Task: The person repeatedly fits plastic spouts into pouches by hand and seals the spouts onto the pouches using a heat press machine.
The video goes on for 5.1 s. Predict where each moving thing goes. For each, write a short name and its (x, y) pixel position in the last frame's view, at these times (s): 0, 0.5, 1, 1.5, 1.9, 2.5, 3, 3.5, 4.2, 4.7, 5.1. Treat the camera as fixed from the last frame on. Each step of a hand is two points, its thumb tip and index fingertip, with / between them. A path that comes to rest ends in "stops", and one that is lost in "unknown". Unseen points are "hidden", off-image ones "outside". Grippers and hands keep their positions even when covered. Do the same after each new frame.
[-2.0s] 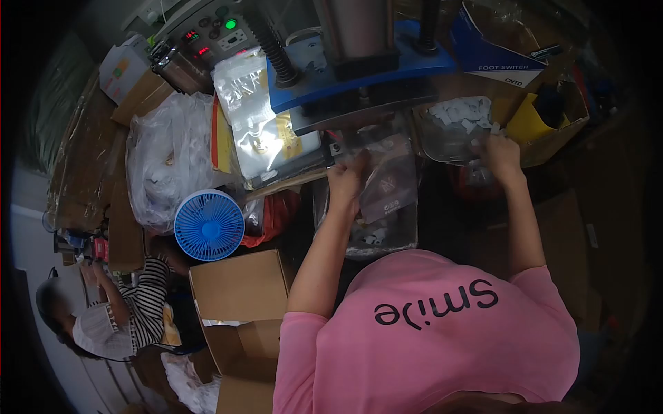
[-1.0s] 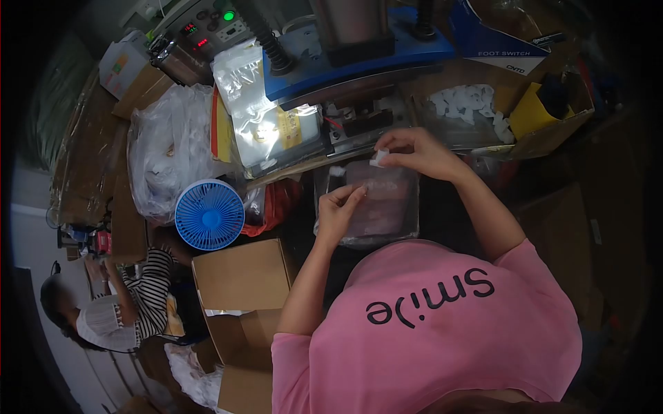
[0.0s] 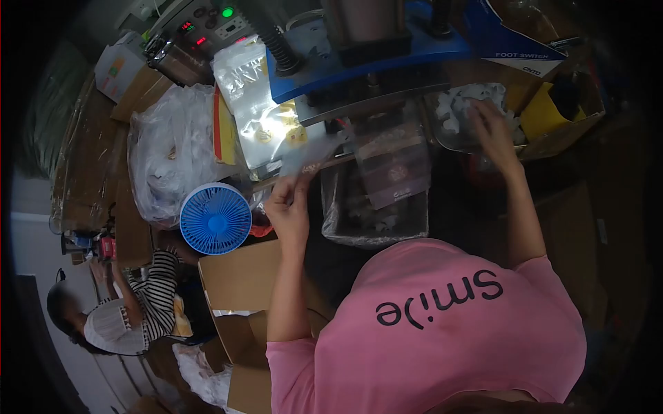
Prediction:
clear printed pouch: (307, 155) (400, 196) (394, 184) (396, 179) (394, 173) (394, 173) hidden hidden hidden hidden hidden
clear printed pouch: hidden (268, 108) (268, 108) (268, 108) (268, 108) (347, 168) (387, 169) (383, 164) hidden hidden hidden
clear printed pouch: hidden hidden hidden hidden hidden (267, 108) (267, 108) (247, 114) (372, 207) (392, 166) (378, 163)
white plastic spout: hidden (403, 163) (413, 141) (380, 114) (379, 115) (378, 117) hidden hidden hidden hidden hidden
white plastic spout: hidden hidden hidden hidden hidden (414, 137) (375, 117) hidden hidden hidden hidden
white plastic spout: hidden hidden hidden hidden hidden hidden hidden hidden (394, 171) (376, 112) hidden
left hand: (304, 180)/(303, 178) (378, 193)/(378, 188) (375, 185)/(375, 182) (378, 155)/(382, 162) (354, 142)/(349, 137) (349, 187)/(344, 186) (372, 152)/(377, 163) (317, 140)/(288, 122) (374, 199)/(374, 195) (370, 142)/(376, 149) (332, 136)/(319, 129)
right hand: (472, 117)/(467, 102) (407, 163)/(401, 153) (416, 142)/(412, 132) (436, 116)/(436, 103) (457, 147)/(451, 135) (425, 138)/(418, 127) (434, 111)/(427, 98) (453, 108)/(446, 92) (401, 175)/(392, 163) (472, 111)/(474, 94) (463, 109)/(459, 97)

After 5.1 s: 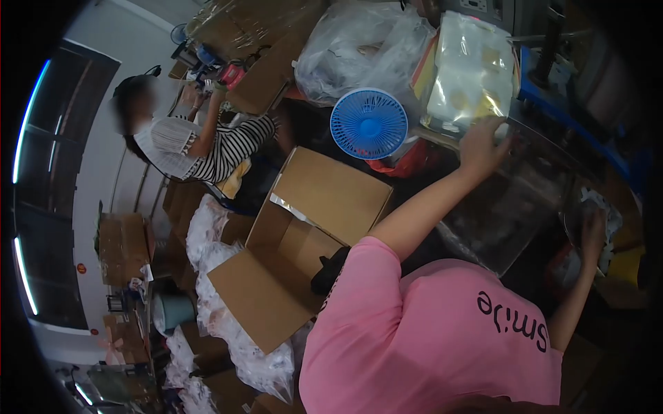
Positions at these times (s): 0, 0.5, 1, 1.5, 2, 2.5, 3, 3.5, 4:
clear printed pouch: (471, 81) (501, 163) (528, 220) (557, 200) (578, 201) (578, 201) hidden hidden hidden
clear printed pouch: hidden (472, 80) (472, 80) (472, 80) (471, 83) (493, 175) (525, 198) stops
clear printed pouch: hidden hidden hidden hidden hidden (485, 87) (485, 87) (484, 83) (482, 139)
white plastic spout: hidden (592, 213) (552, 203) (552, 165) (552, 165) (553, 165) hidden hidden hidden
white plastic spout: hidden hidden hidden hidden (590, 224) (558, 201) (537, 159) (538, 161) (540, 164)
left hand: (515, 148)/(506, 134) (496, 174)/(497, 168) (509, 216)/(506, 214) (534, 188)/(530, 193) (504, 138)/(497, 110) (486, 188)/(486, 185) (524, 183)/(518, 191) (505, 137)/(495, 116) (470, 152)/(472, 146)
right hand: (588, 213)/(591, 202) (592, 220)/(595, 206) (554, 210)/(555, 196) (583, 203)/(589, 192) (590, 226)/(592, 218) (567, 208)/(569, 197) (581, 198)/(585, 187) (577, 213)/(582, 193) (579, 223)/(581, 206)

